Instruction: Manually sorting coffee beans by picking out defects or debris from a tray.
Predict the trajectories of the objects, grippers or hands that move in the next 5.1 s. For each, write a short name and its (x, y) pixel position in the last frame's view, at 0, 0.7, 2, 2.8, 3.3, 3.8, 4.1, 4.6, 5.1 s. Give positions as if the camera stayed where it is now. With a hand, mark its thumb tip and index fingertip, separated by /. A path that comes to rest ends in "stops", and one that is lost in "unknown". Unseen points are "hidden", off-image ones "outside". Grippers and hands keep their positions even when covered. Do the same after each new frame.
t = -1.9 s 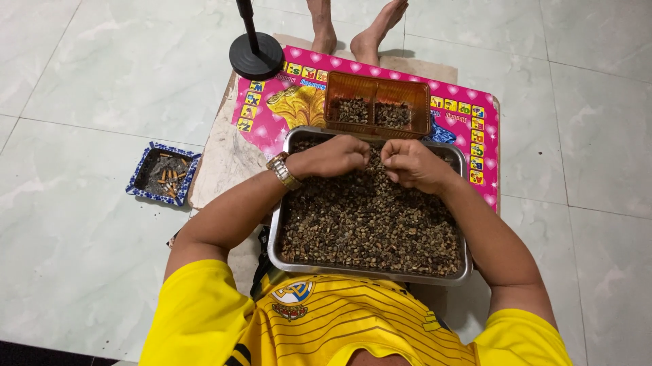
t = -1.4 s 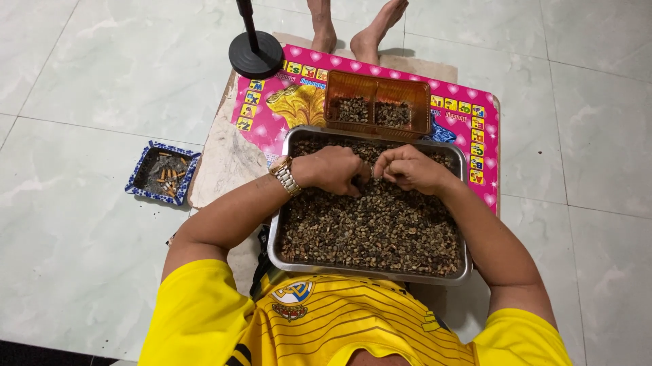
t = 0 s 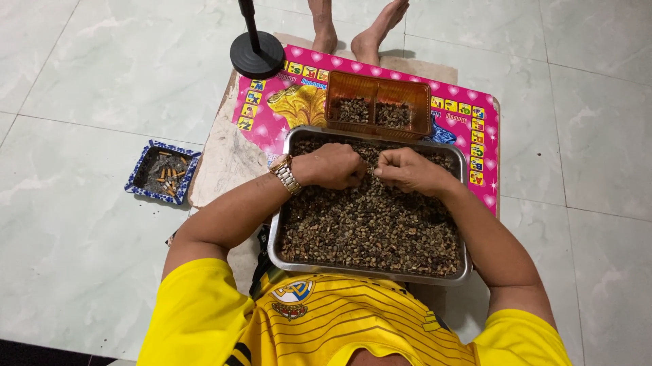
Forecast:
left hand: (358, 180)/(357, 177) (356, 170)/(365, 170) (376, 115)/(377, 110) (355, 184)/(346, 172) (364, 173)/(364, 178) (361, 170)/(367, 171) (361, 185)/(365, 182) (363, 178)/(364, 178) (321, 192)/(329, 190)
right hand: (376, 169)/(385, 179) (374, 175)/(366, 172) (398, 114)/(393, 108) (376, 175)/(377, 160) (379, 174)/(383, 173) (388, 169)/(376, 169) (378, 187)/(377, 186) (375, 172)/(385, 179) (376, 166)/(401, 184)

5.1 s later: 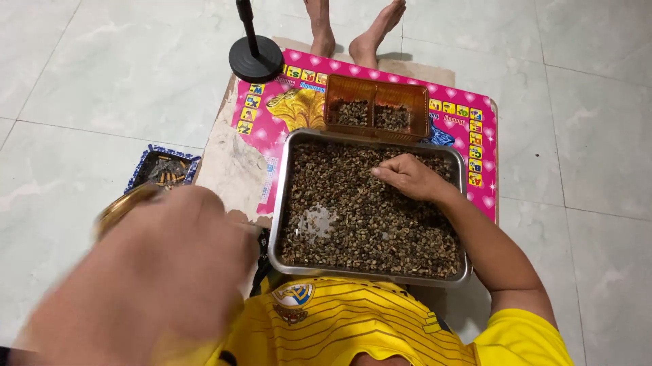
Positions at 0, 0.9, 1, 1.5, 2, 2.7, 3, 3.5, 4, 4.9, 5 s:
left hand: (323, 194)/(331, 192) (246, 151)/(243, 140) (291, 191)/(282, 173) (321, 240)/(288, 217) (357, 192)/(352, 185) (367, 157)/(362, 163) (362, 186)/(359, 179) (363, 189)/(363, 182) (364, 198)/(366, 190) (371, 167)/(368, 167) (371, 168)/(367, 170)
right hand: (376, 168)/(400, 185) (378, 164)/(403, 182) (377, 162)/(402, 181) (376, 166)/(397, 184) (379, 186)/(380, 186) (379, 169)/(379, 172) (374, 191)/(373, 185) (381, 180)/(381, 186) (382, 170)/(399, 188) (376, 196)/(377, 193) (377, 192)/(376, 189)

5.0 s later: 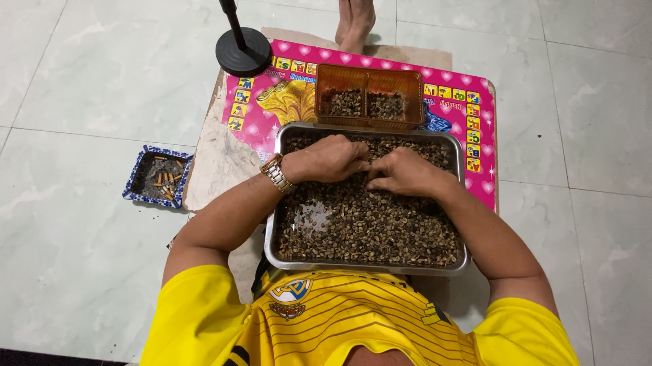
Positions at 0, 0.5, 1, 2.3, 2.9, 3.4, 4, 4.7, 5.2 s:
left hand: (366, 161)/(362, 163) (377, 161)/(366, 167) (377, 155)/(359, 170) (365, 160)/(372, 160) (365, 164)/(374, 158) (363, 143)/(359, 147) (365, 113)/(363, 112) (369, 156)/(370, 160) (367, 152)/(371, 151)
right hand: (373, 185)/(372, 182) (366, 162)/(376, 165) (374, 156)/(383, 167) (374, 160)/(373, 162) (379, 161)/(376, 168) (379, 164)/(386, 174) (377, 159)/(378, 160) (377, 155)/(380, 152) (372, 156)/(377, 156)

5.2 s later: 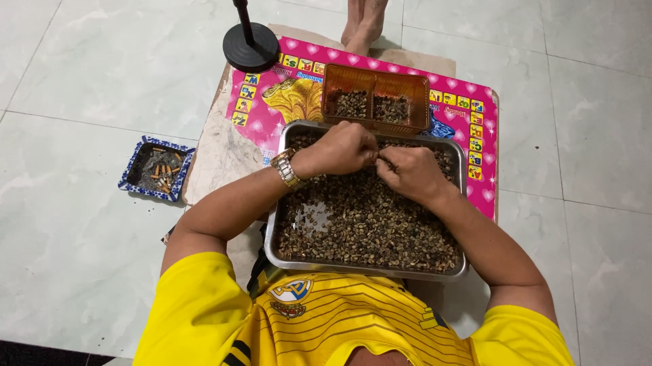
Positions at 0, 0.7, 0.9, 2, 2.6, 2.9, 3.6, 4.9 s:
left hand: (373, 154)/(376, 153) (376, 154)/(375, 165) (374, 152)/(377, 157) (379, 154)/(375, 155) (372, 158)/(369, 161) (367, 161)/(366, 159) (365, 165)/(364, 162) (359, 155)/(364, 157)
right hand: (377, 158)/(382, 158) (384, 158)/(392, 162) (386, 154)/(391, 160) (387, 152)/(388, 154) (385, 155)/(383, 154) (404, 132)/(400, 131) (410, 94)/(402, 95) (374, 171)/(375, 170)

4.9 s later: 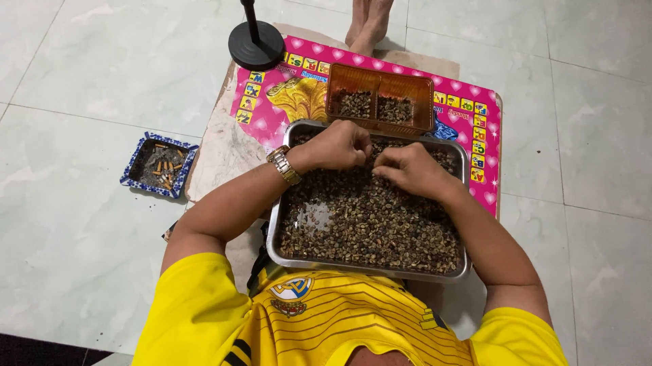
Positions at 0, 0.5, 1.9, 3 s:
left hand: (361, 155)/(367, 157) (367, 164)/(367, 169) (366, 156)/(363, 159) (375, 149)/(355, 156)
right hand: (376, 171)/(377, 170) (390, 157)/(380, 155) (380, 156)/(385, 162) (376, 166)/(387, 174)

